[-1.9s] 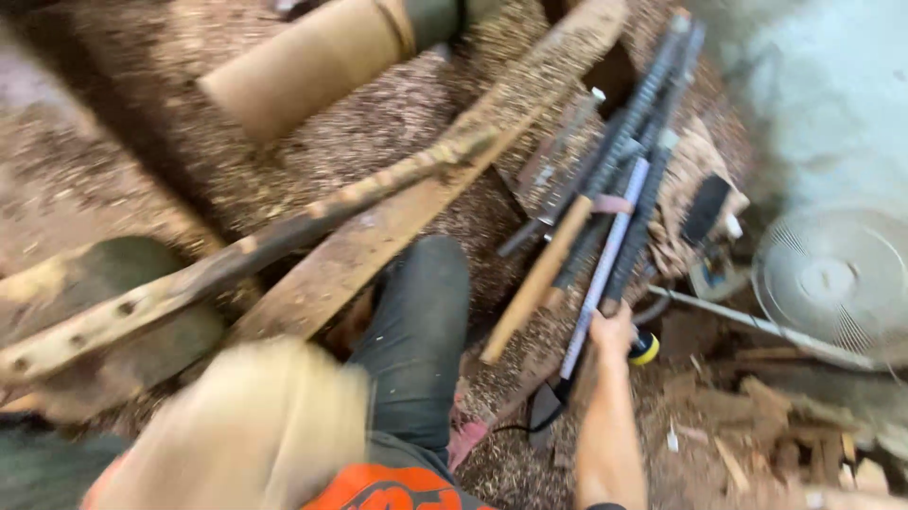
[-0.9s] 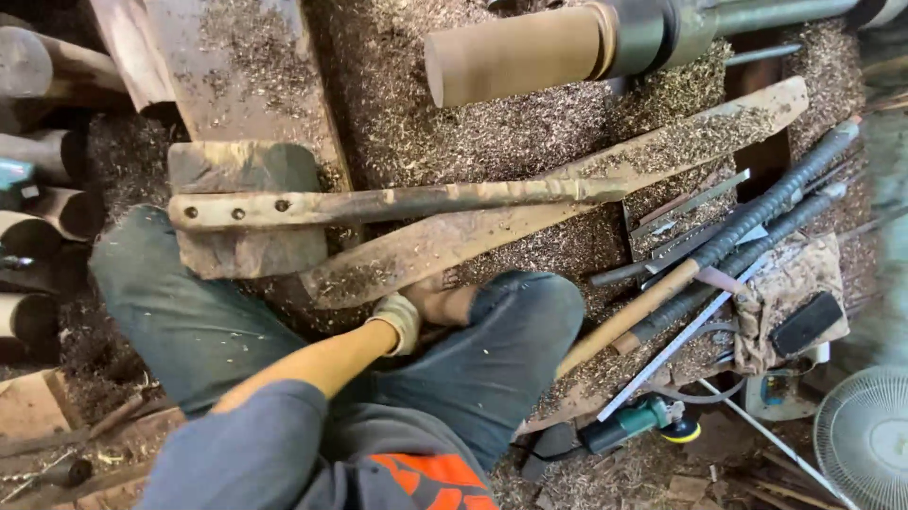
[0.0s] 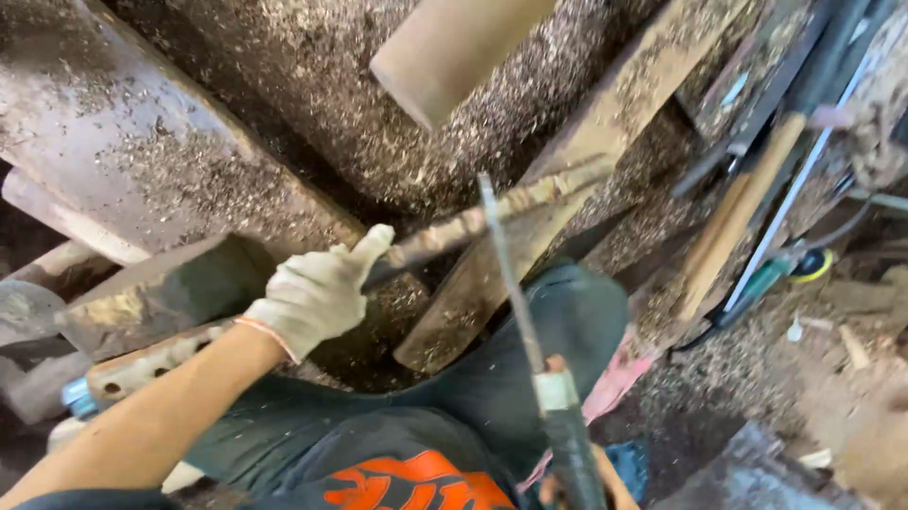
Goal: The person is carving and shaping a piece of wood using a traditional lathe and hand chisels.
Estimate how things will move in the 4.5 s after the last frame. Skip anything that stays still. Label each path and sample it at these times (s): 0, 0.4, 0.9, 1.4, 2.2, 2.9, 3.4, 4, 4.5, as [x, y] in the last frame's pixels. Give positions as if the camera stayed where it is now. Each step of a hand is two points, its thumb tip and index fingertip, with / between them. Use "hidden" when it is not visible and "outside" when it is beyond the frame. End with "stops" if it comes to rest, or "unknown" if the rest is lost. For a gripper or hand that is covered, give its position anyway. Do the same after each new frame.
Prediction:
long turning chisel with black taped handle: [560, 411] [522, 375] [510, 364] [510, 360] [507, 362] [511, 383] [505, 372] stops
long wooden tool rest bar with holes: [369, 273] [345, 277] [353, 285] [353, 285] [353, 285] [338, 281] [357, 286] stops
left hand: [354, 280]/[382, 231] [450, 240]/[471, 206] [455, 244]/[462, 219] [447, 249]/[451, 227] [447, 248]/[453, 224] [453, 204]/[442, 192] [447, 237]/[453, 220] [443, 240]/[450, 220] [442, 246]/[449, 220]
right hand: [620, 471]/[566, 467] [555, 484]/[553, 408] [508, 479]/[538, 378] [515, 476]/[541, 377] [508, 475]/[539, 378] [526, 505]/[545, 398] [513, 504]/[542, 400] [516, 498]/[542, 399] [520, 500]/[543, 398]

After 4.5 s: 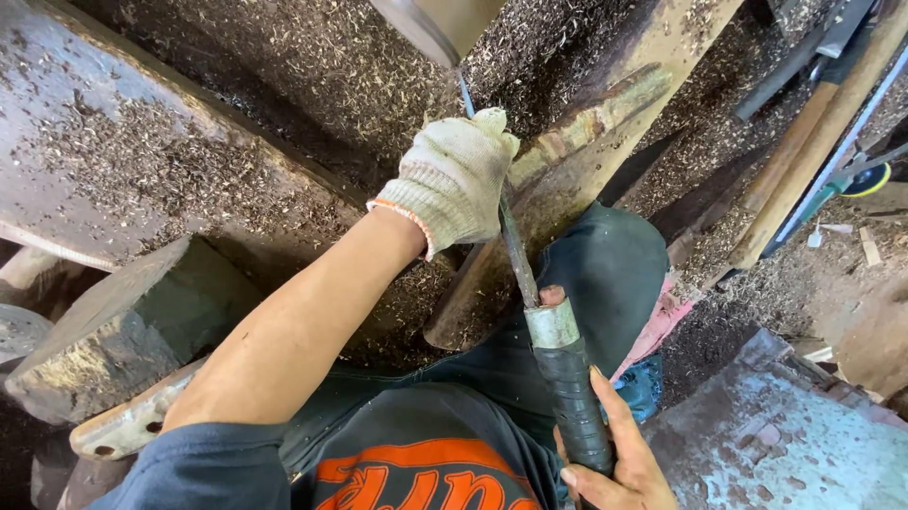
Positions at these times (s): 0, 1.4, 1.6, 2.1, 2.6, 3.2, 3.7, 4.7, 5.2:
right hand: [571, 481]/[592, 370] [570, 481]/[593, 376] [570, 481]/[592, 376] [571, 478]/[588, 370] [565, 480]/[587, 374] [563, 473]/[583, 365] [572, 478]/[593, 373] [571, 467]/[589, 361] [575, 459]/[590, 356]

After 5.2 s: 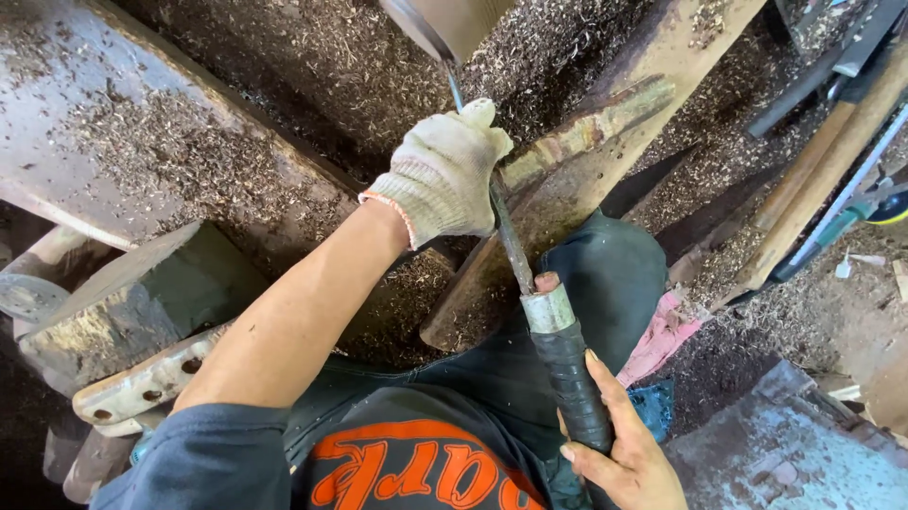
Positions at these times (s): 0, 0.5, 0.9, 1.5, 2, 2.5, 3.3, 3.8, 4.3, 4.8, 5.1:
long turning chisel with black taped handle: [555, 333] [563, 351] [563, 346] [559, 342] [561, 339] [564, 337] [560, 340] [559, 340] [560, 337] [559, 331] [564, 327]
long wooden tool rest bar with holes: [383, 238] [358, 252] [375, 241] stops
left hand: [474, 199]/[482, 167] [490, 145]/[465, 147] [490, 185]/[488, 157] [472, 204]/[487, 168] [479, 199]/[493, 164] [475, 205]/[490, 164] [478, 196]/[488, 165] [479, 203]/[490, 166] stops
right hand: [566, 455]/[585, 353] [584, 483]/[602, 387] [581, 479]/[603, 384] [580, 475]/[595, 379] [580, 468]/[595, 373] [588, 472]/[603, 371] [579, 473]/[601, 368] [579, 467]/[596, 367] [581, 464]/[597, 366] [579, 457]/[592, 356] [586, 454]/[596, 357]

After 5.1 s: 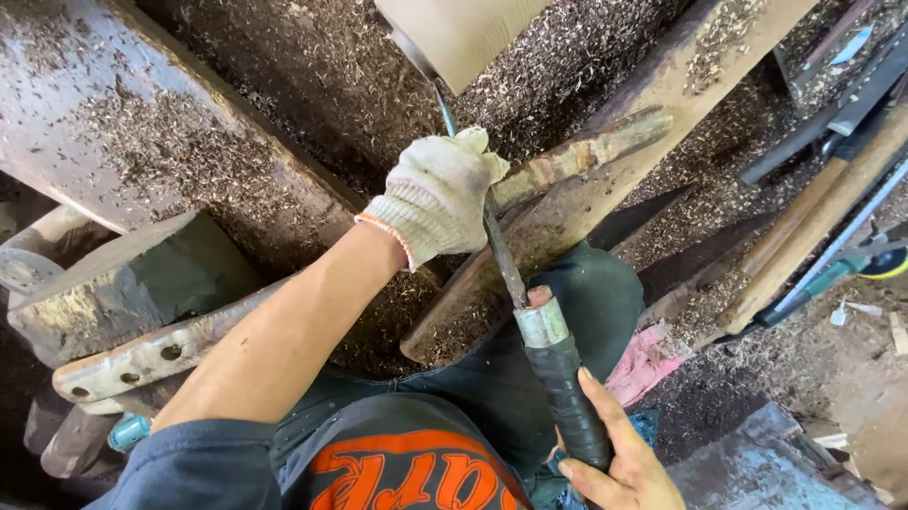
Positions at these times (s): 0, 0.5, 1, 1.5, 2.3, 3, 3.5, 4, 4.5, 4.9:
long wooden tool rest bar with holes: [372, 246] [372, 246] [372, 246] [355, 260] [368, 261] stops
left hand: [468, 221]/[483, 185] [472, 219]/[478, 192] [467, 216]/[471, 193] [501, 160]/[473, 169] [481, 218]/[475, 197] [482, 221]/[478, 201] [479, 227]/[473, 197] [479, 226]/[478, 194] [474, 228]/[469, 197] [473, 227]/[469, 201]
right hand: [564, 476]/[580, 379] [553, 475]/[573, 374] [556, 467]/[575, 370] [576, 488]/[591, 383] [580, 482]/[597, 378] [585, 471]/[601, 375] [574, 470]/[593, 375] [575, 466]/[593, 370] [584, 480]/[601, 371] [582, 479]/[602, 375]

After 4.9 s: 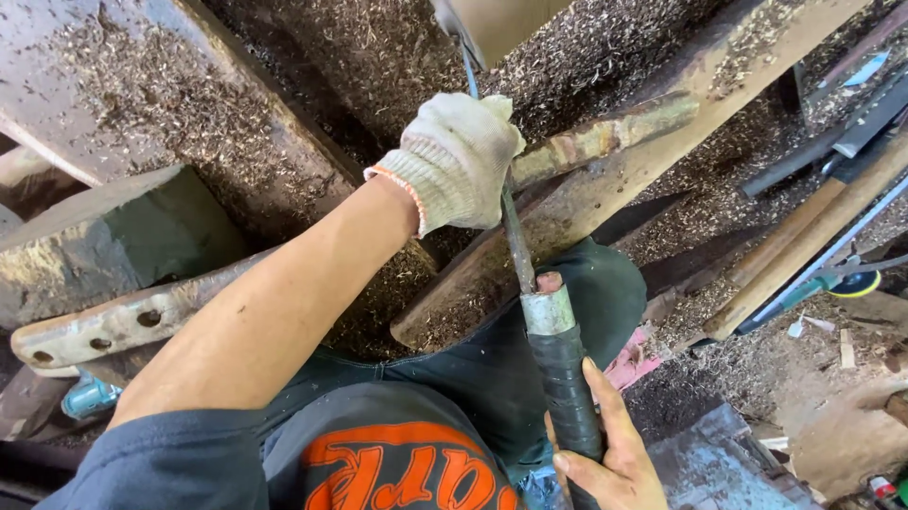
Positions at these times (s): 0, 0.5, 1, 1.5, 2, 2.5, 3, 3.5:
left hand: [478, 199]/[476, 172] [479, 197]/[478, 172] [476, 198]/[476, 169] [473, 201]/[473, 167] [479, 200]/[498, 156] [474, 204]/[488, 164] [482, 188]/[486, 157] [478, 202]/[492, 152]
right hand: [558, 464]/[586, 364] [554, 456]/[584, 366] [551, 451]/[581, 361] [555, 447]/[582, 357] [553, 444]/[582, 351] [553, 441]/[583, 351] stops

